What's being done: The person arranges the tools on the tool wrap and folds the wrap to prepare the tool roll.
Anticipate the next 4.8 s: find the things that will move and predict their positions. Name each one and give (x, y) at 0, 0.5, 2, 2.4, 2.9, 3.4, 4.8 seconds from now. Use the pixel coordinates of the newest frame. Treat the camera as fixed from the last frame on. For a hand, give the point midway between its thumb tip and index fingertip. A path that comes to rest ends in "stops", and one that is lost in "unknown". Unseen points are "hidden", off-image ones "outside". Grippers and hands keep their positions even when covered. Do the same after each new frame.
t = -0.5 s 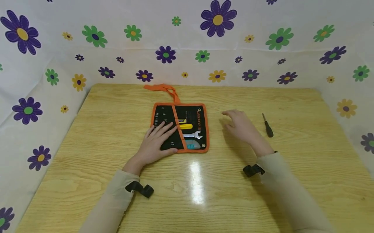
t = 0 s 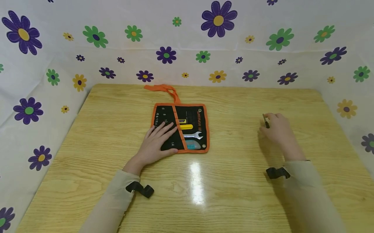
black-handled screwdriver: (267, 125) (267, 125) (234, 114) (220, 112) (201, 111) (189, 113) (181, 114)
right hand: (260, 121) (265, 127) (233, 115) (221, 114) (204, 114) (193, 114) (181, 115)

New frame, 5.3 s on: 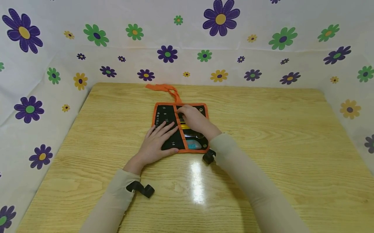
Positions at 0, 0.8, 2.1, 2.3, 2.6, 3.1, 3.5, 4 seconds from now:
black tool wrap with orange trim: (181, 127) (181, 127) (180, 122) (180, 122) (181, 121) (182, 119) (182, 117) hidden
right hand: (180, 114) (185, 145) (189, 128) (189, 130) (190, 132) (191, 124) (191, 115) unknown

